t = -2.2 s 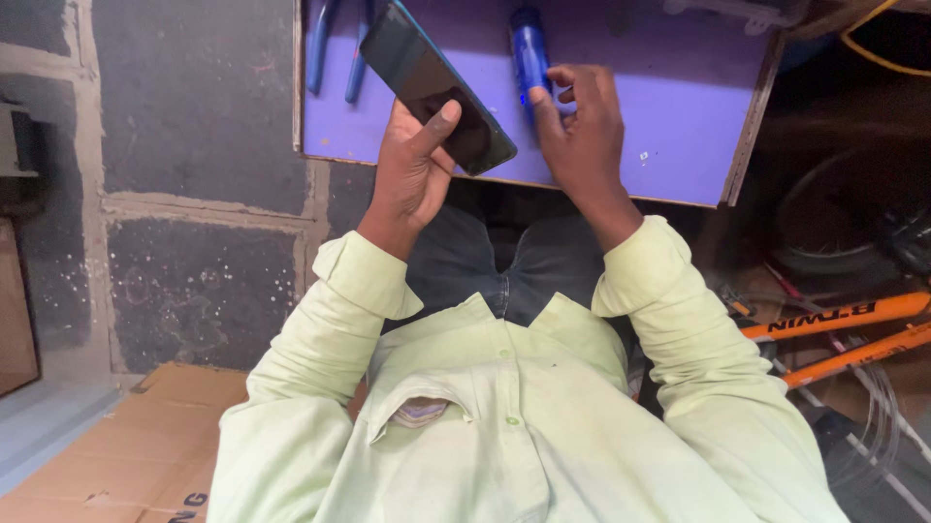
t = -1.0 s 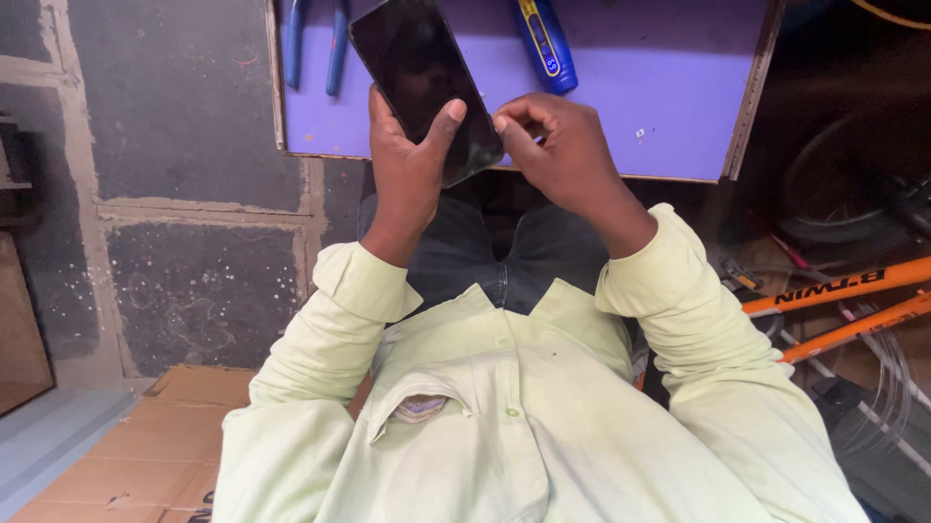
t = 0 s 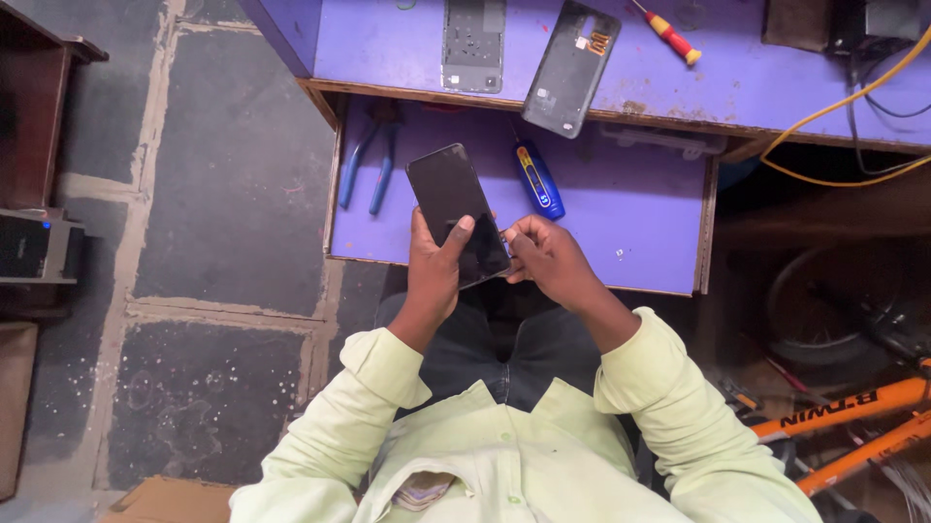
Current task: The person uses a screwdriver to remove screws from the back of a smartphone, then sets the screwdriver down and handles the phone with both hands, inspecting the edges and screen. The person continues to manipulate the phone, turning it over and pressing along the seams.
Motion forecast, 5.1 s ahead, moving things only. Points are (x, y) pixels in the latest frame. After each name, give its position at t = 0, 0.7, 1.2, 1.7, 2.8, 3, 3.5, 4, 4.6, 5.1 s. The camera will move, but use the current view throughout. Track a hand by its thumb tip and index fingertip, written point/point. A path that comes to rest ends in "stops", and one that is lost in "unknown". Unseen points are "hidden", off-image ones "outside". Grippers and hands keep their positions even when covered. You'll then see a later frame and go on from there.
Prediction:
black-screened smartphone: (457, 215) (463, 207) (461, 210) (459, 210) (473, 218) (476, 222) stops
small SIM card tray: (505, 237) (511, 235) (520, 226) hidden hidden hidden (571, 75) stops
left hand: (468, 218)/(447, 193) (472, 218)/(461, 197) (469, 217)/(459, 197) (459, 206)/(463, 193) (491, 228)/(463, 191) (496, 230)/(464, 194) (499, 231)/(468, 196) stops
right hand: (511, 232)/(504, 241) (523, 230)/(514, 241) (536, 215)/(530, 229) unknown

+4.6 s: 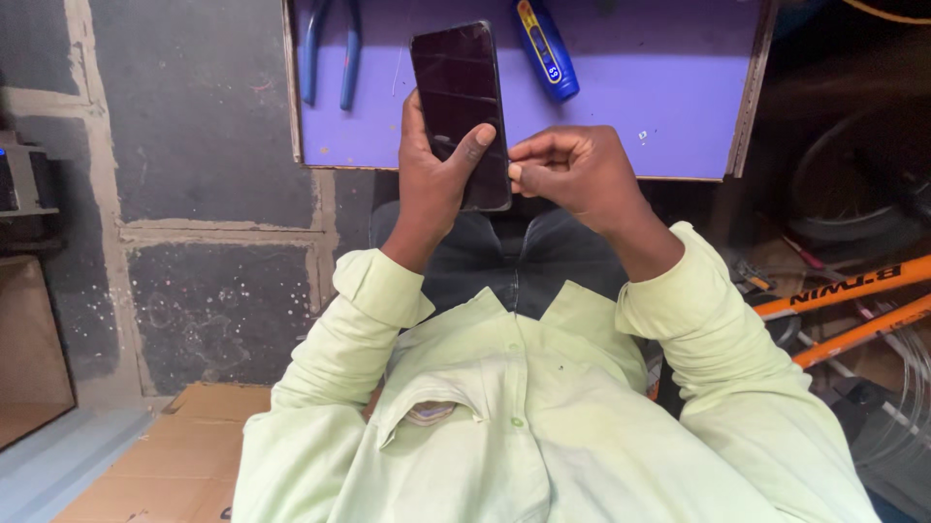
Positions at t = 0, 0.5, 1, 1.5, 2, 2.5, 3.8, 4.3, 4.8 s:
black-screened smartphone: (463, 118) (463, 115) (499, 138) (519, 160) (510, 166) (500, 182) (486, 84) (464, 95) (455, 101)
left hand: (491, 127)/(449, 81) (496, 127)/(454, 82) (533, 161)/(485, 98) (542, 187)/(505, 110) (526, 201)/(510, 106) (507, 222)/(514, 119) (425, 81)/(416, 49) (406, 80)/(403, 52) (428, 94)/(423, 49)
right hand: (516, 169)/(511, 156) (519, 164)/(515, 150) (547, 144)/(562, 66) (581, 114)/(574, 79) (591, 124)/(583, 114) (586, 158)/(581, 146) (574, 121)/(562, 42) (548, 134)/(541, 86) (541, 145)/(530, 115)

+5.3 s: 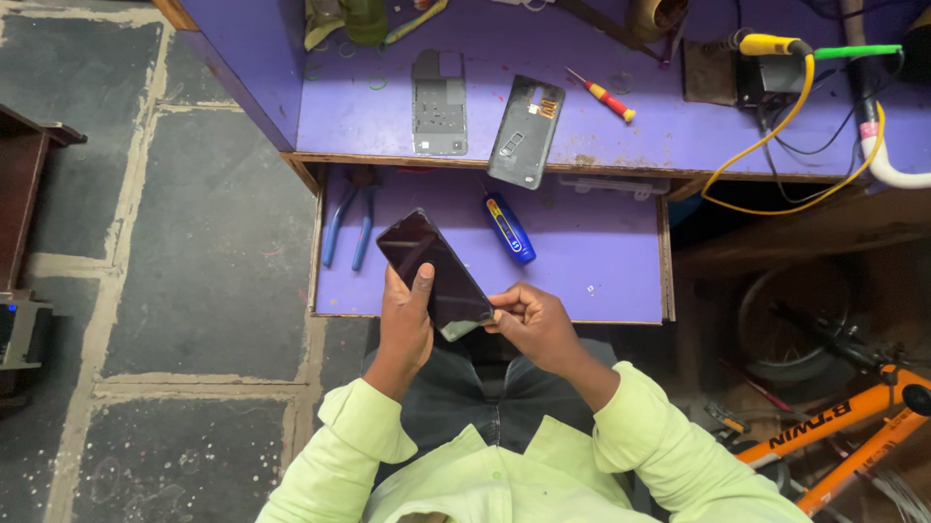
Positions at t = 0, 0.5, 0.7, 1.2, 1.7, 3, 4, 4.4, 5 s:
black-screened smartphone: (435, 275) (439, 277) (441, 280) (482, 309) (486, 313) (469, 336) (468, 292) (468, 295) (468, 304)
left hand: (425, 266)/(418, 243) (434, 268)/(428, 244) (438, 270)/(434, 248) (483, 299)/(448, 247) (488, 301)/(460, 250) (476, 332)/(478, 275) (435, 276)/(429, 263) stops
right hand: (497, 313)/(491, 306) (490, 326)/(480, 298) (491, 333)/(485, 277) (513, 332)/(513, 238) (521, 305)/(515, 248) (529, 309)/(509, 284) (534, 288)/(515, 248) (532, 295)/(513, 252) (531, 290)/(518, 273)

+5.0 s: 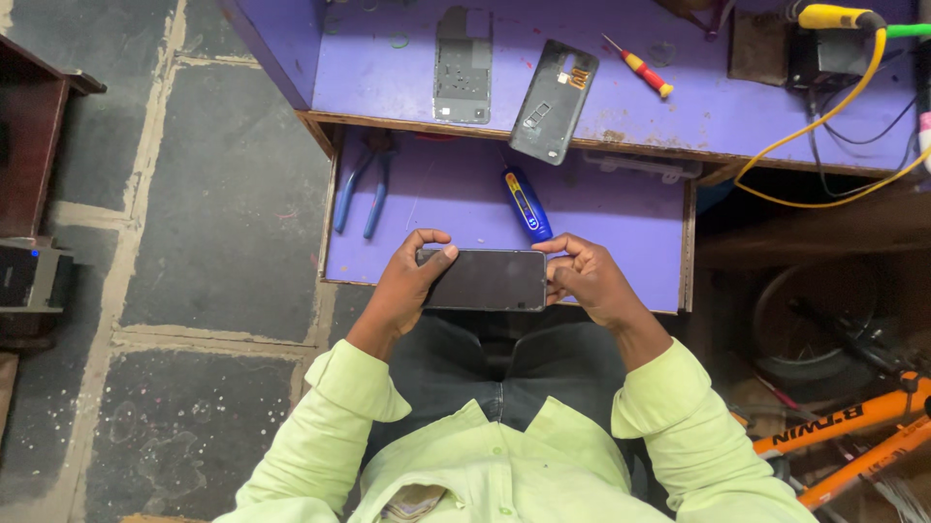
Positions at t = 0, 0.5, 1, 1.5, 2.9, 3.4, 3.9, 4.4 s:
black-screened smartphone: (482, 279) (476, 245) (463, 247) (458, 252) (451, 254) (433, 256) (460, 257) (472, 262)
left hand: (452, 250)/(449, 239) (432, 234)/(431, 215) (451, 243)/(460, 231) (450, 245)/(458, 229) (430, 239)/(445, 229) (407, 240)/(443, 241) (449, 252)/(461, 240) (457, 264)/(491, 247)
right hand: (547, 270)/(535, 251) (543, 258)/(536, 234) (530, 270)/(520, 255) (517, 291)/(513, 286) (627, 444)/(634, 459) (498, 320)/(500, 300) (480, 333)/(491, 289) (482, 338)/(486, 304)

